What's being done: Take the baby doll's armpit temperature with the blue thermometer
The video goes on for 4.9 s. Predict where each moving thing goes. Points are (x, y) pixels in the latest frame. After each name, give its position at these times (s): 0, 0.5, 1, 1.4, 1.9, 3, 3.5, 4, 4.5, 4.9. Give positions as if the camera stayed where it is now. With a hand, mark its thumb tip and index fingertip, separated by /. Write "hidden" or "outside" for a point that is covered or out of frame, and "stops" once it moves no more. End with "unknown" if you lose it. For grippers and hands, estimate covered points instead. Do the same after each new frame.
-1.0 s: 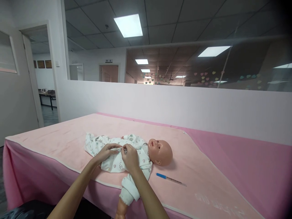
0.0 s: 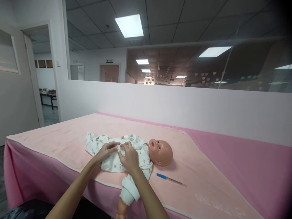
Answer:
left hand: (117, 149)/(121, 144) (117, 149)/(119, 146) (117, 148)/(118, 145) (112, 142)/(113, 141) (111, 144)/(109, 145) (122, 190)/(118, 200) unknown

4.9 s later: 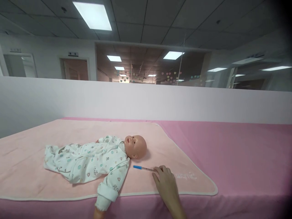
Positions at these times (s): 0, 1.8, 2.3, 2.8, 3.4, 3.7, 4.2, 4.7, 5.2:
blue-tipped thermometer: (145, 168) (144, 139) (142, 147) (145, 162) (134, 162) (143, 167) stops
right hand: (155, 171)/(153, 169) (151, 135)/(160, 142) (149, 135)/(159, 141) (152, 152)/(155, 164) (131, 152)/(133, 157) (113, 145)/(109, 144) (118, 147)/(112, 143) (115, 146)/(111, 143) (115, 144)/(111, 141)

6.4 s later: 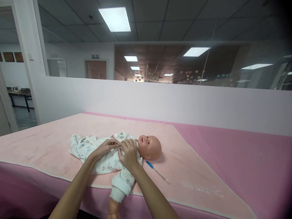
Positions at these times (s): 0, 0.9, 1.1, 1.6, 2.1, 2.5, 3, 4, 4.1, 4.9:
left hand: (119, 145)/(122, 146) (119, 144)/(119, 143) (119, 144)/(119, 143) (118, 144)/(117, 142) (118, 149)/(119, 145) (108, 149)/(108, 149) (108, 146)/(108, 148) stops

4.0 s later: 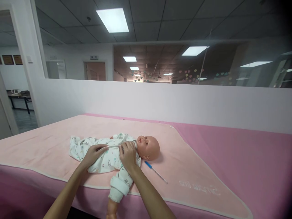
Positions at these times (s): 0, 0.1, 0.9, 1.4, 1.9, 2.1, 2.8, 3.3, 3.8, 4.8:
blue-tipped thermometer: (156, 172) (156, 172) (156, 172) (156, 172) (160, 148) (134, 138) hidden hidden hidden hidden
left hand: (108, 147)/(109, 147) (107, 147)/(108, 147) (106, 149)/(108, 147) (125, 140)/(127, 139) (129, 133)/(129, 135) (130, 131)/(128, 132) (124, 136)/(128, 135) (124, 134)/(128, 134) (131, 138)/(129, 142) (130, 135)/(126, 142)
right hand: (120, 146)/(120, 148) (120, 146)/(120, 148) (120, 146)/(120, 148) (157, 168)/(153, 168) (169, 154)/(166, 158) (142, 141)/(141, 143) (133, 145)/(131, 143) (130, 140)/(129, 139) (151, 136)/(148, 139) (157, 134)/(154, 135)

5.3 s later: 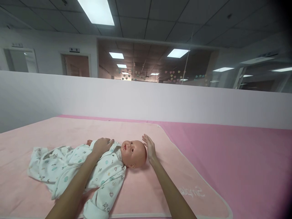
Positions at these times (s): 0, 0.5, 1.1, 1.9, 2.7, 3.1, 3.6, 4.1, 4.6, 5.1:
blue-tipped thermometer: hidden hidden hidden hidden hidden hidden (123, 117) (112, 117) (144, 181) (145, 181)
left hand: (114, 139)/(109, 146) (114, 139)/(110, 146) (114, 139)/(109, 146) (113, 140)/(110, 146) (111, 138)/(111, 136) unknown
right hand: (146, 136)/(143, 134) (147, 136)/(143, 135) (147, 135)/(142, 136) (142, 137)/(139, 137) (113, 145)/(113, 146) (115, 140)/(113, 140) (135, 115)/(135, 119) (130, 115)/(130, 117) (155, 178)/(155, 184) (113, 157)/(111, 155)

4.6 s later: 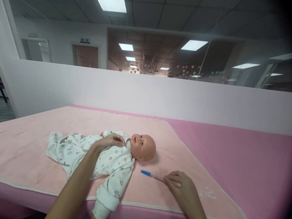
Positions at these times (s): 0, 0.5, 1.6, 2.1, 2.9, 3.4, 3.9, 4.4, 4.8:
white patterned baby onesie: (100, 160) (99, 160) (100, 159) (100, 159) (100, 159) (97, 160) (95, 161) stops
left hand: (123, 145)/(125, 145) (123, 138)/(123, 138) (121, 143)/(123, 143) (119, 144)/(120, 144) (120, 138)/(122, 135) (114, 139)/(114, 140) (107, 145)/(109, 142) (107, 150)/(111, 142) (107, 152)/(111, 141)
right hand: (165, 175)/(163, 180) (123, 149)/(121, 147) (123, 144)/(120, 143) (123, 145)/(119, 142) (117, 144)/(111, 139) (111, 148)/(108, 142) (110, 146)/(108, 146) stops

